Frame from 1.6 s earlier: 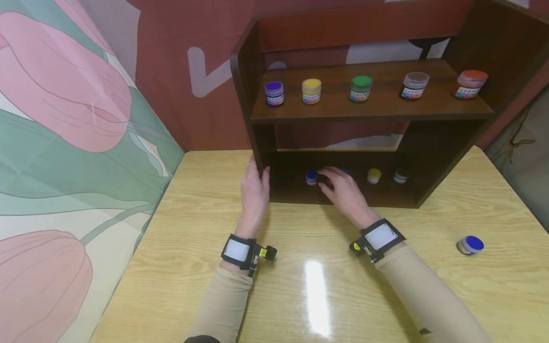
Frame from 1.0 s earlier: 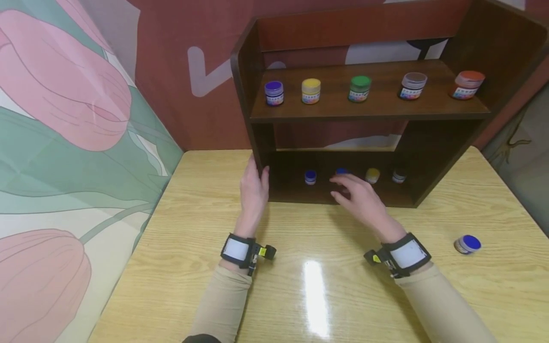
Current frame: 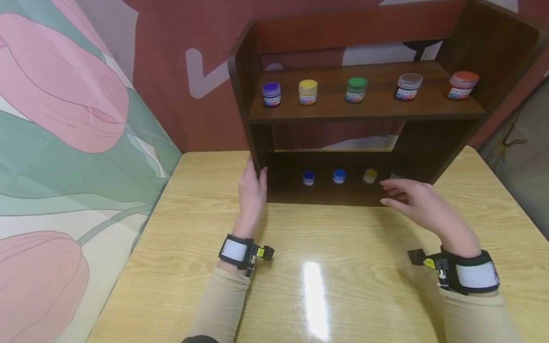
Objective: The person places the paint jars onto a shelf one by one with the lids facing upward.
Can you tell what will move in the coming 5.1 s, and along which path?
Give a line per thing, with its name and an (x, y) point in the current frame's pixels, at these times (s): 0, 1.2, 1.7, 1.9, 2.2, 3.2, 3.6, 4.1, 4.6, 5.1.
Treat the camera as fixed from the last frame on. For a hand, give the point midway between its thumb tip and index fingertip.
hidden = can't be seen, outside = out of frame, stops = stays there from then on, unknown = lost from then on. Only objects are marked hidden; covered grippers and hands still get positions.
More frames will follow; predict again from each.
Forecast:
small paint jar with dark blue lid: (465, 243) (465, 243) (469, 245) (463, 235) (453, 225) (416, 212) (404, 213) (393, 211) (385, 205) (377, 198)

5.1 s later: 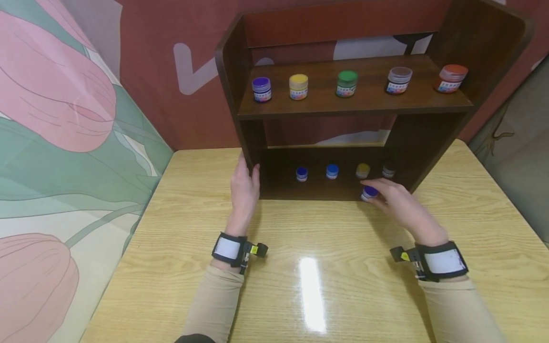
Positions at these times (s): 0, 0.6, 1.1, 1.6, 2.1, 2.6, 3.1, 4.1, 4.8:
small paint jar with dark blue lid: (369, 193) (362, 192) (359, 191) (357, 190) (345, 186) (334, 181) (325, 179) (308, 179) (302, 177)
right hand: (367, 192) (362, 192) (360, 190) (357, 188) (346, 185) (336, 182) (326, 180) (308, 179) (303, 177)

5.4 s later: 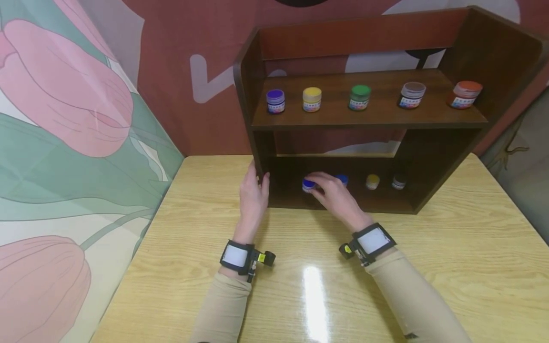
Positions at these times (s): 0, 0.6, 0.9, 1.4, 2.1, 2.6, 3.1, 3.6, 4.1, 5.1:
small paint jar with dark blue lid: (309, 186) (304, 186) (301, 186) (303, 186) (299, 184) (296, 184) (294, 182) (291, 181) (287, 181) hidden
right hand: (308, 185) (303, 185) (300, 187) (303, 187) (299, 184) (296, 184) (294, 183) (291, 181) (288, 182) unknown

